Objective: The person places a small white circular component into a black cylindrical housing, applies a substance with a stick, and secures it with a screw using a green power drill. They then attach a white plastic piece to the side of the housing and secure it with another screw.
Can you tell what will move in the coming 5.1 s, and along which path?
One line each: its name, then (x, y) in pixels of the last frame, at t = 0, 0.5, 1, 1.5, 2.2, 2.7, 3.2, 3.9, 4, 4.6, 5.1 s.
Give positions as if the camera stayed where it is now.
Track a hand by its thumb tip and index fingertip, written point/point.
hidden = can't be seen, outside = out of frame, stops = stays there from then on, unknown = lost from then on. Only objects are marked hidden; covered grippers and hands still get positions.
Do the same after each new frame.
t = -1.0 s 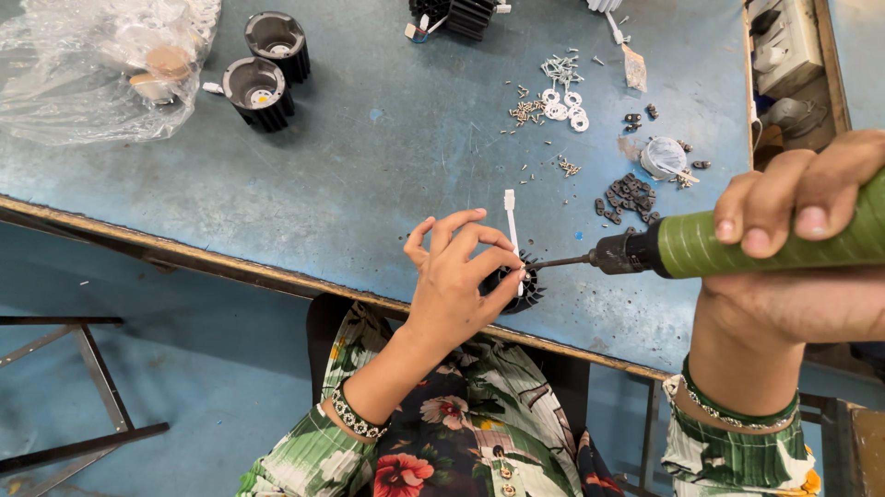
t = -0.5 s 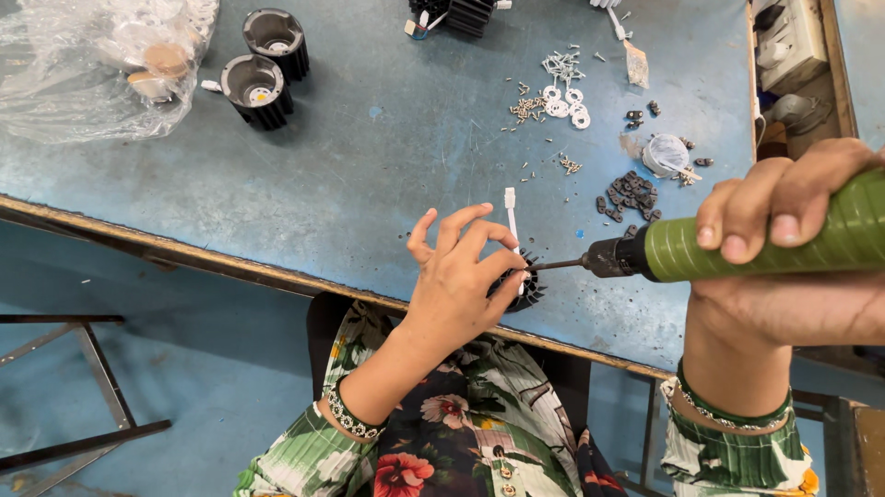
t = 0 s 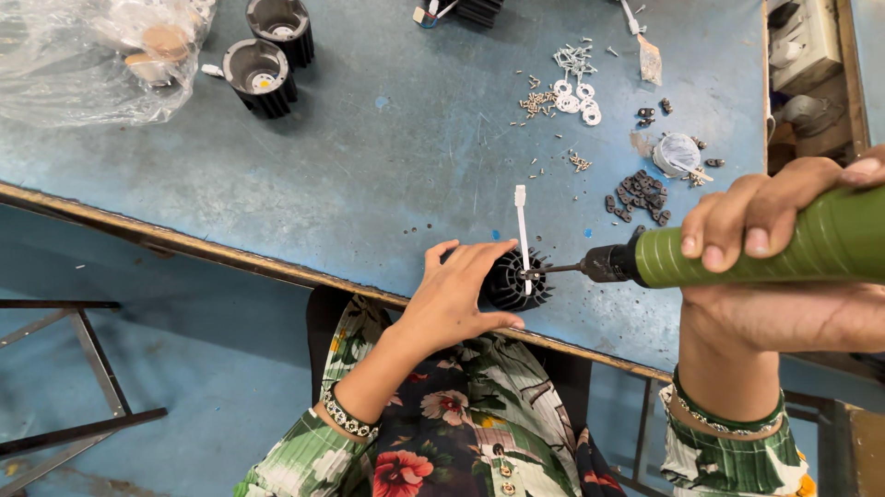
green power drill: (726, 253) (702, 231) (684, 229) (695, 240) (707, 227) (719, 225) (727, 221) (726, 211) (722, 208) (681, 195) (668, 199)
left hand: (520, 328)/(512, 240) (518, 316)/(502, 244) (494, 371)/(483, 362) (533, 307)/(520, 266) (533, 310)/(521, 268) (526, 311)/(516, 270) (528, 284)/(520, 261) (524, 260)/(523, 255) (524, 258)/(525, 251) (463, 347)/(465, 332) (445, 322)/(439, 297)
right hand: outside/(824, 203) outside/(778, 163) (876, 260)/(758, 148) outside/(786, 163) outside/(770, 157) outside/(761, 172) outside/(766, 178) outside/(754, 170) outside/(755, 166) (842, 216)/(711, 135) (834, 210)/(724, 119)

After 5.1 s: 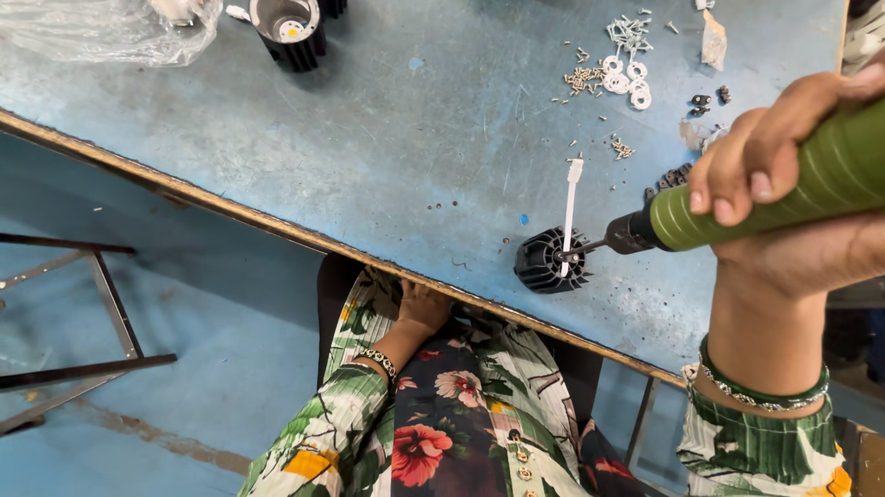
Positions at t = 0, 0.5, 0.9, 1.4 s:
green power drill: (741, 196) (742, 204) (756, 203) (799, 198)
left hand: (451, 299)/(447, 273) (456, 273)/(452, 252) (476, 325)/(476, 304) (568, 315)/(559, 221)
right hand: outside/(827, 110) outside/(834, 117) outside/(854, 105) outside/(877, 106)

